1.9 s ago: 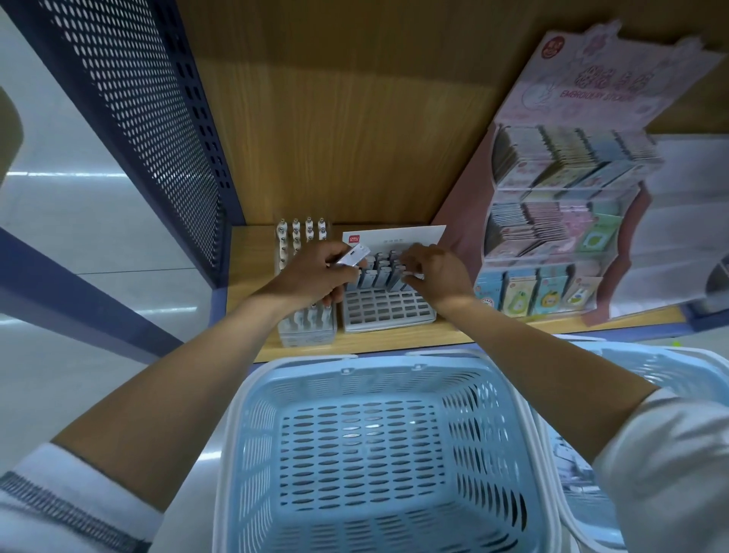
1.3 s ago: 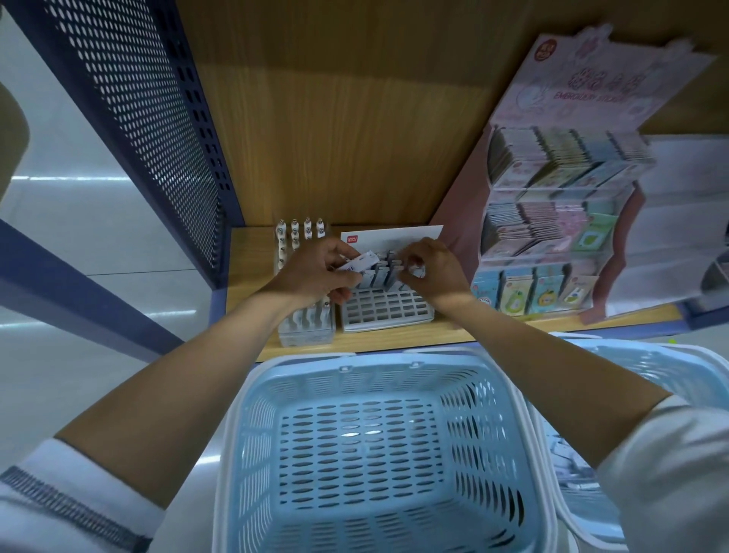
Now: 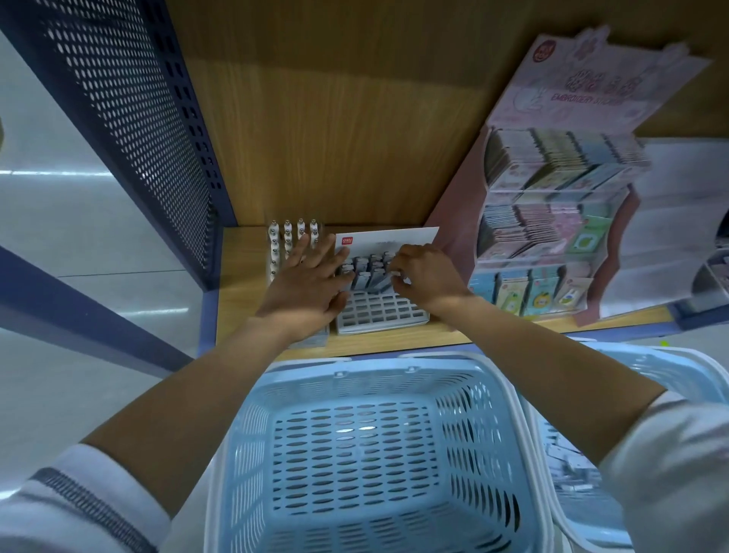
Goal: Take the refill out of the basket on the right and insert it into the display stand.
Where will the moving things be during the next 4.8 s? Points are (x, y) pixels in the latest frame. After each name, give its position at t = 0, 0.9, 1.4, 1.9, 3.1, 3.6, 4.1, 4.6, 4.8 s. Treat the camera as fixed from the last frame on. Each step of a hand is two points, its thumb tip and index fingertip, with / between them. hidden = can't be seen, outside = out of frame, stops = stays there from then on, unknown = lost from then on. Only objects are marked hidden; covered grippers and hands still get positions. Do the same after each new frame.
bunch of white refill packs: hidden hidden hidden hidden (495, 432) (511, 425) (620, 351) (517, 303) (493, 306)
left hand: (351, 289)/(357, 267) (347, 295)/(351, 273) (353, 291)/(360, 263) (401, 282)/(395, 272) (571, 375)/(581, 341) (573, 372)/(583, 341) (596, 319)/(581, 301) (525, 314)/(530, 317) (497, 320)/(496, 324)
right hand: (397, 275)/(396, 275) (388, 273)/(383, 272) (385, 279)/(387, 277) (443, 258)/(440, 254) (489, 427)/(485, 416) (499, 418)/(493, 415) (603, 338)/(587, 329) (505, 268)/(499, 273) (484, 276)/(481, 279)

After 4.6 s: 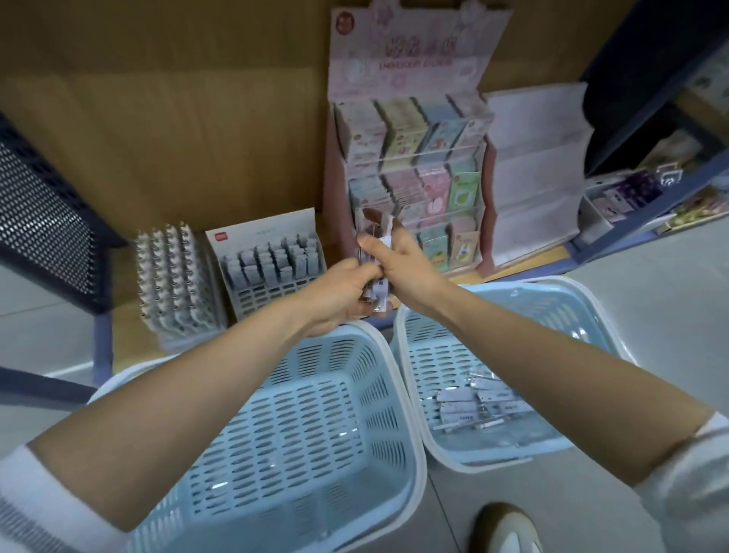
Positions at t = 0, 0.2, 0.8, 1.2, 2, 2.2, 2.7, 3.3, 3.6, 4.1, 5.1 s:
bunch of white refill packs: (376, 262) (355, 270) (293, 257) (262, 239) (188, 237) (187, 238) (182, 240) (187, 239) (187, 239) (192, 242) (192, 244)
white refill pack: hidden hidden (298, 272) (282, 254) (265, 272) (263, 271) (248, 276) (253, 274) (251, 274) (254, 276) (248, 277)
left hand: (383, 272)/(390, 273) (360, 282)/(366, 286) (306, 241)/(312, 265) (271, 237)/(285, 252) (198, 246)/(190, 267) (197, 247)/(191, 267) (193, 249)/(187, 264) (194, 248)/(194, 262) (195, 250)/(194, 261) (201, 253)/(196, 263) (201, 254)/(198, 266)
right hand: (349, 232)/(362, 239) (339, 243)/(337, 246) (293, 212)/(292, 219) (297, 230)/(296, 225) (280, 261)/(274, 256) (261, 264)/(270, 259) (242, 267)/(261, 268) (252, 266)/(255, 264) (253, 268)/(255, 265) (257, 276)/(256, 272) (253, 269)/(254, 272)

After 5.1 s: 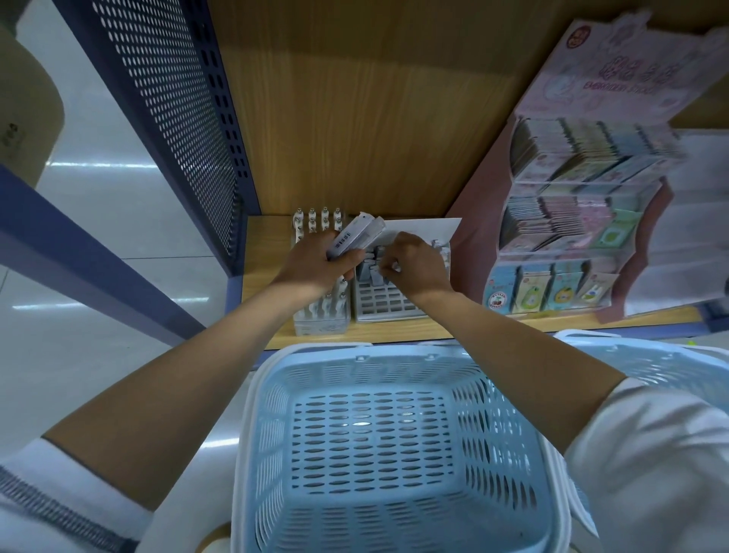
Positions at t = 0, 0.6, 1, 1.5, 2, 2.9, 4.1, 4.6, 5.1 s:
bunch of white refill packs: (355, 236) (369, 233) (345, 227) (329, 231) stops
white refill pack: hidden (398, 232) (394, 235) (371, 270) (383, 271) (369, 272) stops
left hand: (362, 248)/(356, 258) (376, 244)/(379, 257) (358, 236)/(356, 251) (346, 232)/(322, 261) (352, 231)/(330, 256) (348, 235)/(325, 262) (346, 235)/(326, 259) (348, 235)/(334, 252) (345, 237)/(340, 249)
right hand: (386, 267)/(386, 270) (401, 239)/(396, 218) (420, 226)/(419, 224) (382, 256)/(377, 253) (390, 271)/(386, 258) (371, 266)/(374, 266) (375, 269)/(377, 261) (366, 278)/(368, 270) (370, 273)/(369, 262)

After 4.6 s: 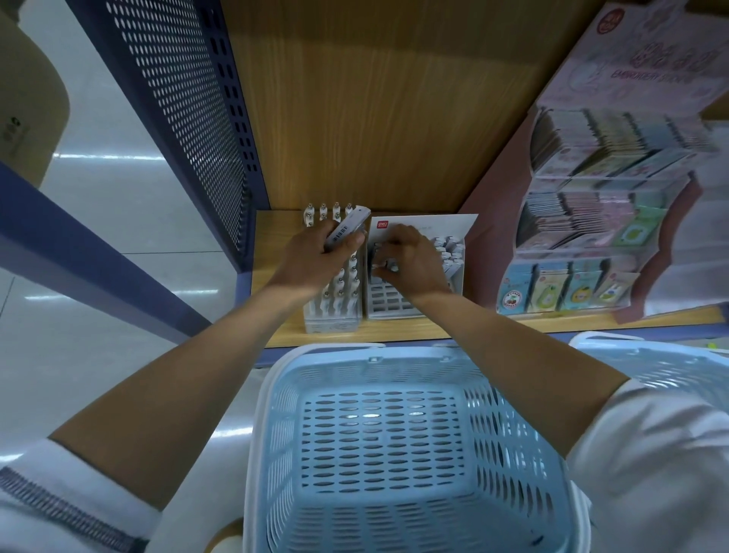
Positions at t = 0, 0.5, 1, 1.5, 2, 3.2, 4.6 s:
bunch of white refill packs: (347, 227) (347, 228) (366, 224) (384, 230) (382, 228) (348, 231) (388, 241)
white refill pack: hidden hidden (392, 234) (401, 261) (425, 240) (384, 280) hidden
left hand: (361, 232)/(347, 249) (359, 234)/(353, 246) (379, 228)/(377, 238) (402, 226)/(395, 246) (397, 229)/(392, 247) (362, 235)/(345, 259) (409, 245)/(401, 236)
right hand: (377, 275)/(379, 267) (382, 270)/(381, 259) (417, 226)/(412, 218) (413, 264)/(410, 256) (420, 249)/(424, 234) (387, 276)/(382, 270) (444, 229)/(438, 223)

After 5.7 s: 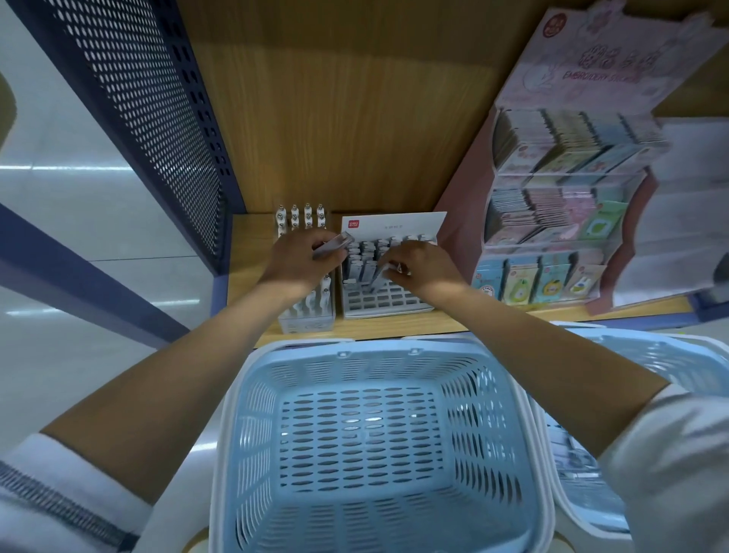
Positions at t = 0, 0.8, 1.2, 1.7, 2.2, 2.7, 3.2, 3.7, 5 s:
bunch of white refill packs: (333, 244) (329, 243) (329, 241) (330, 240) (332, 242) (372, 247) (392, 240) (403, 254) (385, 268)
left hand: (345, 246)/(348, 248) (343, 243)/(344, 244) (342, 243)/(346, 245) (341, 242)/(346, 239) (345, 249)/(346, 240) (378, 259)/(367, 237) (389, 248)/(390, 247) (375, 267)/(374, 238) (353, 260)/(347, 242)
right hand: (385, 266)/(379, 268) (383, 263)/(382, 261) (383, 270)/(383, 263) (376, 275)/(372, 267) (372, 274)/(371, 268) (398, 252)/(396, 240) (409, 258)/(409, 252) (409, 238)/(408, 232) (394, 272)/(391, 269)

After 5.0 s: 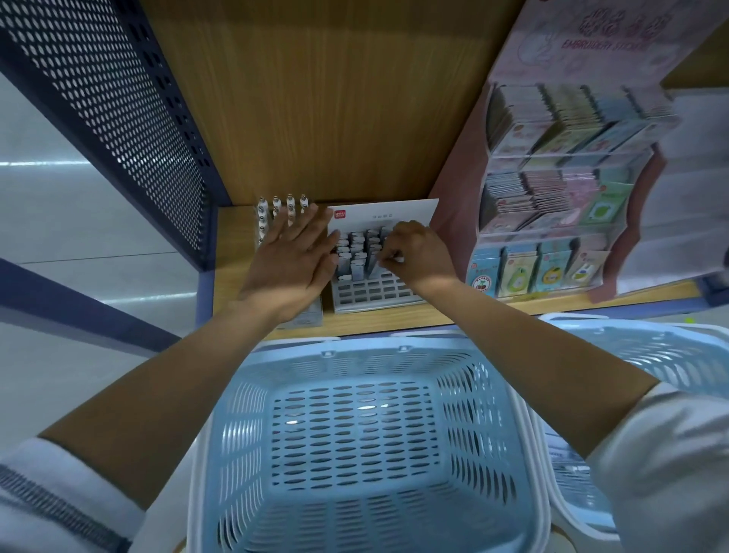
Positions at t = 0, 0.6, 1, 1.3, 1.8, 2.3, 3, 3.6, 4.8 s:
bunch of white refill packs: (375, 260) (363, 266) (360, 257) (363, 257) hidden hidden hidden hidden hidden
bunch of white refill packs: (568, 444) (568, 444) (568, 444) (568, 444) (568, 444) (568, 444) (567, 456) (580, 464) (502, 252)
left hand: (337, 253)/(334, 234) (330, 257)/(328, 234) (327, 255)/(326, 232) (328, 257)/(326, 240) (450, 258)/(444, 243) (589, 357)/(609, 310) (590, 358)/(613, 313) (591, 359)/(615, 313) (477, 222)/(489, 235)
right hand: (385, 264)/(382, 261) (371, 270)/(374, 264) (349, 270)/(351, 261) (351, 269)/(352, 264) (494, 227)/(491, 243) (560, 434)/(553, 418) (550, 469)/(552, 450) (557, 466)/(561, 461) (478, 252)/(479, 223)

